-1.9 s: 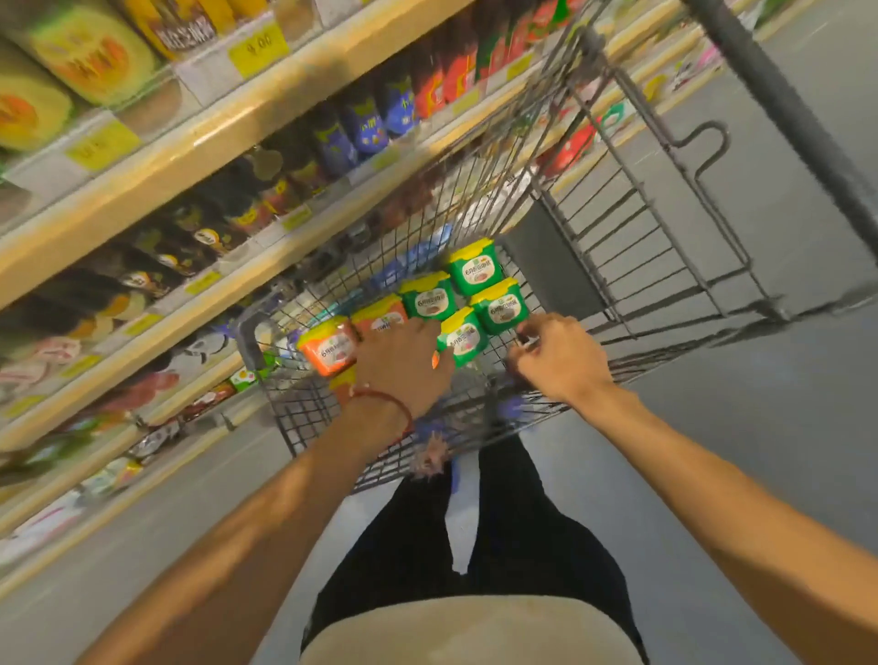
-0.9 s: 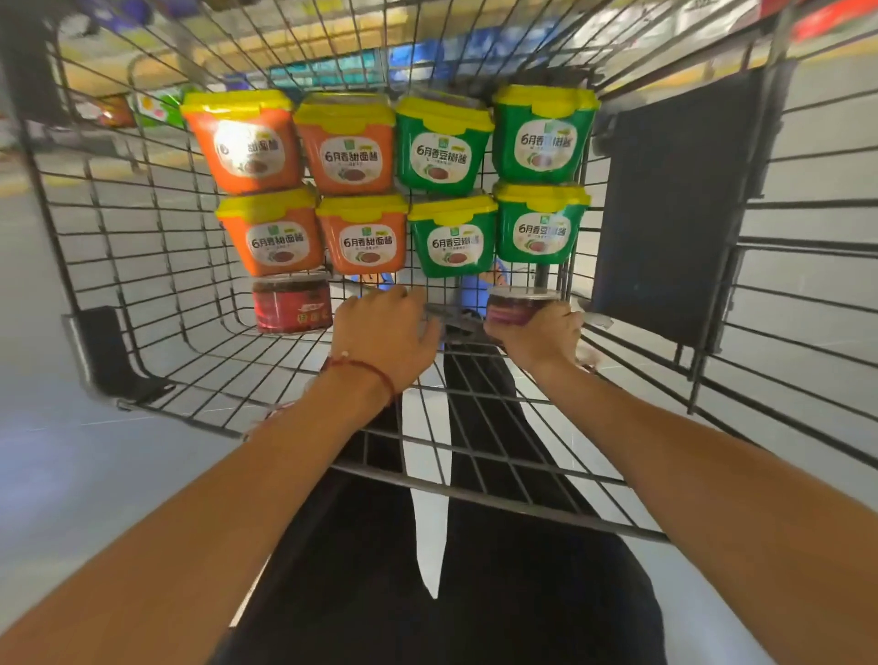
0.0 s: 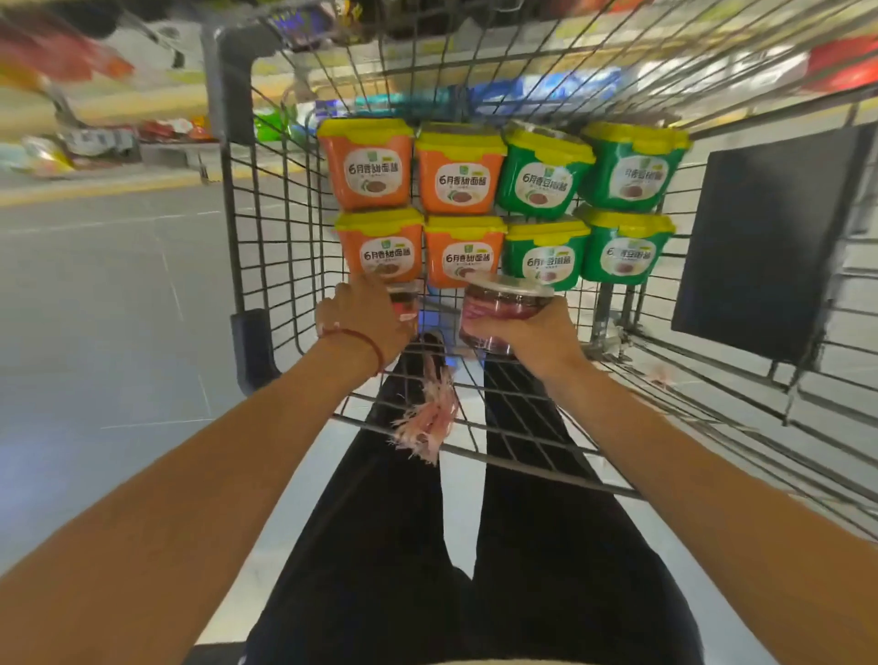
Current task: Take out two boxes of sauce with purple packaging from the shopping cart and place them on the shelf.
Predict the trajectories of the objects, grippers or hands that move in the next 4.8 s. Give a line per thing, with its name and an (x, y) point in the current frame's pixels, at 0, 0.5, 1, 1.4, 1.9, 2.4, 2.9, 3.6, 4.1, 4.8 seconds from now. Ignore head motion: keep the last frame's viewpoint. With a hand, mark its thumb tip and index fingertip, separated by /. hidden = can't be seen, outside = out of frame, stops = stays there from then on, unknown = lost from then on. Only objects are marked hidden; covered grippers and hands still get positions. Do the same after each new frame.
red-label sauce jar: (399, 302) (396, 302) (383, 314) (361, 331) outside hidden hidden hidden hidden hidden
purple-label sauce jar: (502, 311) (478, 305) (471, 311) (505, 333) (431, 518) hidden hidden hidden hidden hidden
left hand: (415, 313)/(370, 276) (420, 312)/(366, 285) (414, 328)/(353, 286) (425, 363)/(324, 288) (110, 620)/outside unknown
right hand: (464, 331)/(494, 291) (442, 322)/(470, 286) (433, 325)/(451, 298) (446, 359)/(480, 312) outside/(484, 261) unknown

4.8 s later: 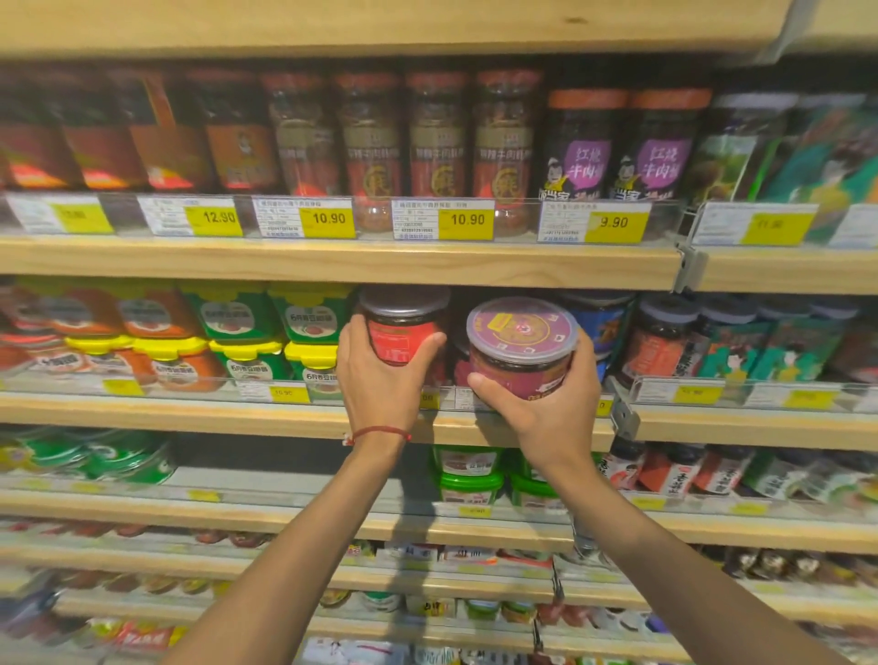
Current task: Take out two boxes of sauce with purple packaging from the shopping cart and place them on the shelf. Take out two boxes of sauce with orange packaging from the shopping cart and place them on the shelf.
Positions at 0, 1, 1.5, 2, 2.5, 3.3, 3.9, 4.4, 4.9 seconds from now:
purple-label sauce jar: (520, 347) (523, 357) (501, 340) (499, 329) (491, 320) (491, 320) (491, 320) hidden hidden
left hand: (443, 330)/(382, 319) (406, 352)/(358, 322) (492, 402)/(463, 326) (492, 366)/(457, 319) (479, 356)/(446, 327) (476, 366)/(470, 349) (641, 607)/(636, 568) outside outside
right hand: (474, 372)/(549, 318) (478, 380)/(547, 326) (487, 381)/(528, 312) (492, 367)/(528, 333) (529, 365)/(534, 316) (522, 403)/(523, 361) (665, 630)/(681, 602) outside outside

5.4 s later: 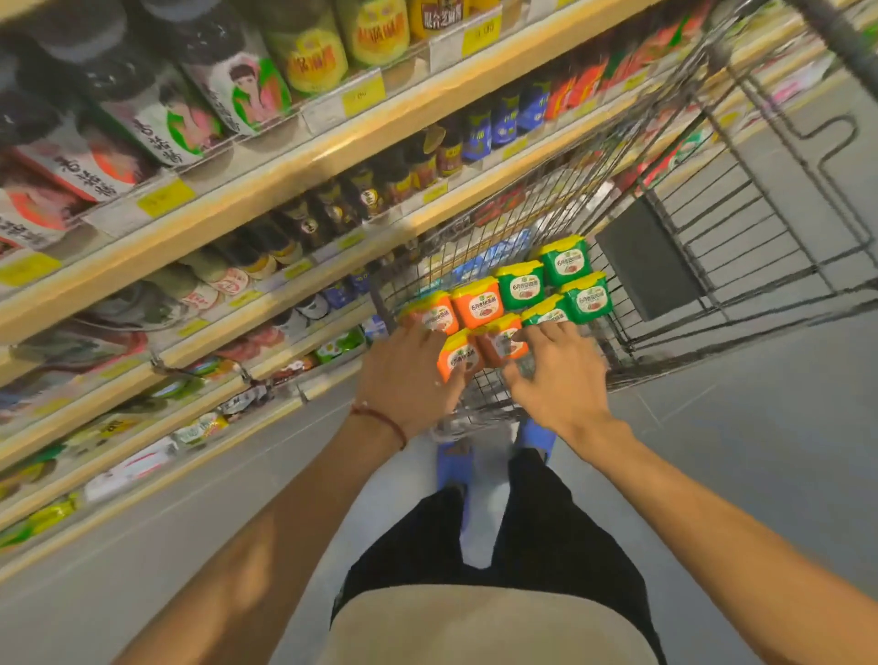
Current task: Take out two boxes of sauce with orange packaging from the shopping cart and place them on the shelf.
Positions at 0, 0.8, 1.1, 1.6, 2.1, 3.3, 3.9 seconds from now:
orange tub with yellow lid: (458, 357) (458, 357) (452, 359) (456, 361) (457, 369) (454, 368) (463, 324)
orange tub with yellow lid: (503, 341) (503, 341) (501, 340) (502, 344) (498, 347) (509, 349) (550, 309)
left hand: (461, 363)/(445, 340) (483, 360)/(458, 361) (482, 360)/(450, 371) (480, 362)/(458, 360) (476, 365)/(465, 372) (474, 352)/(463, 363) (497, 316)/(474, 326)
right hand: (514, 367)/(527, 357) (515, 337)/(520, 334) (501, 346)/(510, 343) (502, 356)/(512, 344) (487, 352)/(509, 349) (504, 356)/(502, 350) (540, 330)/(543, 304)

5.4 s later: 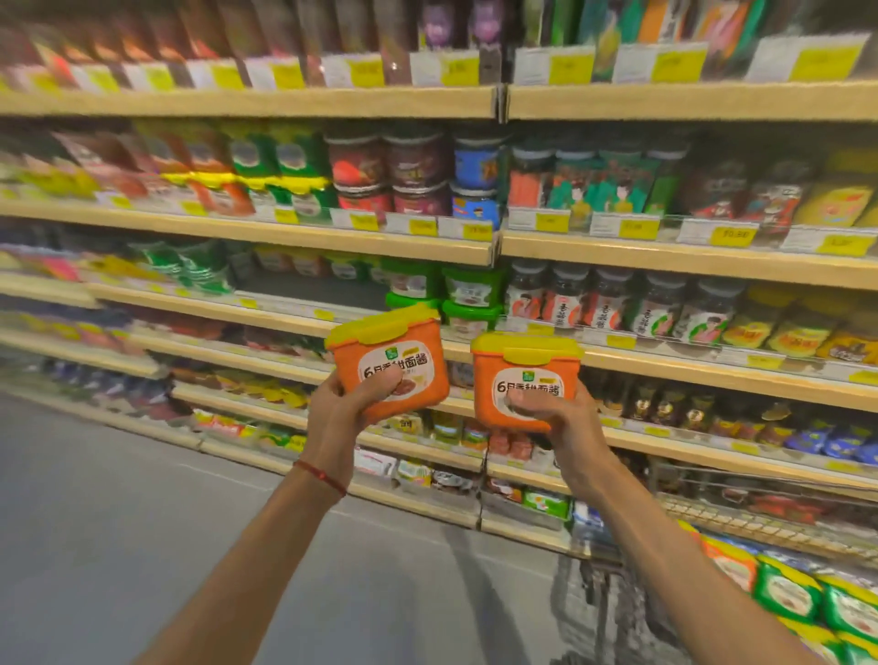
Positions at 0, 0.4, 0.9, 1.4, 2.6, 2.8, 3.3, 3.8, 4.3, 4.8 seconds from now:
orange tub with yellow lid: (390, 363) (231, 330) (201, 282) (208, 279) (225, 273) (231, 270) (236, 272) (238, 272) (222, 264) (222, 264)
orange tub with yellow lid: (525, 383) (373, 340) (300, 299) (269, 288) (263, 288) (259, 288) (261, 287) (257, 286) (257, 288) (265, 277)
left hand: (398, 380)/(391, 357) (249, 347)/(258, 325) (214, 297)/(222, 284) (210, 285)/(231, 286) (230, 279)/(230, 272) (238, 272)/(235, 275) (240, 277)/(239, 281) (243, 278)/(236, 281) (223, 279)/(213, 264) (248, 281)/(260, 273)
right hand: (506, 404)/(514, 375) (349, 356)/(374, 333) (279, 304)/(306, 300) (248, 292)/(278, 289) (242, 289)/(274, 290) (238, 288)/(273, 291) (239, 286)/(276, 289) (238, 286)/(270, 287) (238, 289)/(270, 290) (249, 292)/(281, 272)

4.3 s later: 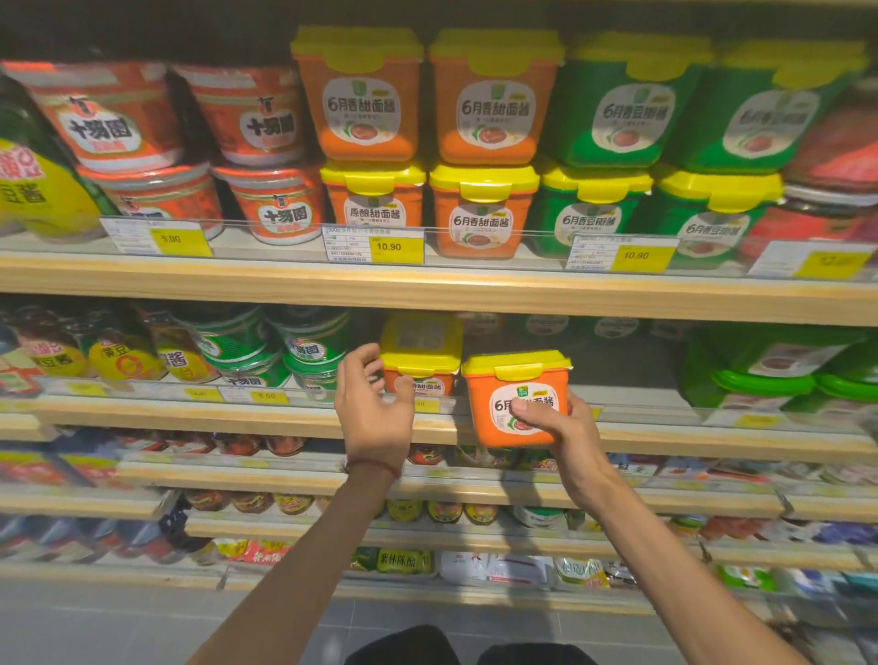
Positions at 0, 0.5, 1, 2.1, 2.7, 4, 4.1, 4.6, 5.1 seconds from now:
orange tub with yellow lid: (517, 399) (542, 377) (513, 360) (490, 361) (490, 361) hidden hidden hidden hidden
left hand: (409, 380)/(379, 351) (520, 391)/(526, 369) (493, 355)/(479, 389) (462, 374)/(449, 371) (539, 484)/(517, 472) outside outside outside outside
right hand: (513, 415)/(514, 391) (533, 417)/(548, 359) (516, 368)/(526, 373) (506, 395)/(516, 380) (582, 514)/(590, 481) outside outside outside outside

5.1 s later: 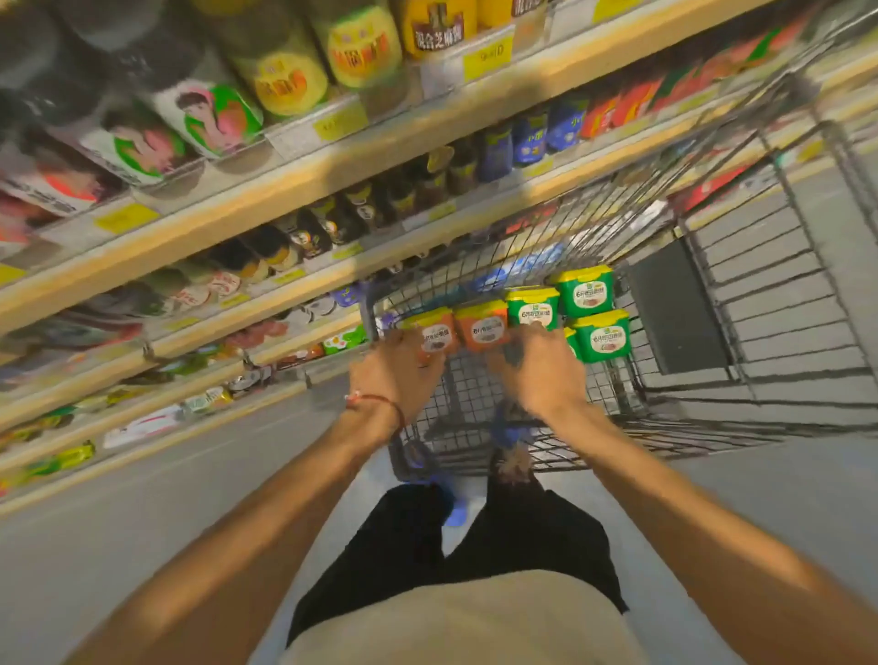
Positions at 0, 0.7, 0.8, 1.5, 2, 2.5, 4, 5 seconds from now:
orange tub with yellow lid: (431, 333) (429, 334) (429, 336) (432, 352) (428, 359) (429, 360) (285, 532) outside
orange tub with yellow lid: (483, 325) (483, 325) (483, 325) (483, 325) (476, 329) (477, 328) (391, 492) outside
left hand: (445, 345)/(429, 347) (450, 338)/(423, 339) (451, 338)/(428, 336) (451, 344)/(445, 349) (441, 347)/(436, 357) (438, 348)/(436, 357) (281, 601)/(292, 540) outside
right hand: (486, 346)/(504, 354) (488, 355)/(502, 331) (490, 355)/(502, 331) (495, 351)/(499, 334) (464, 340)/(479, 335) (461, 338)/(467, 334) (385, 535)/(371, 484) outside

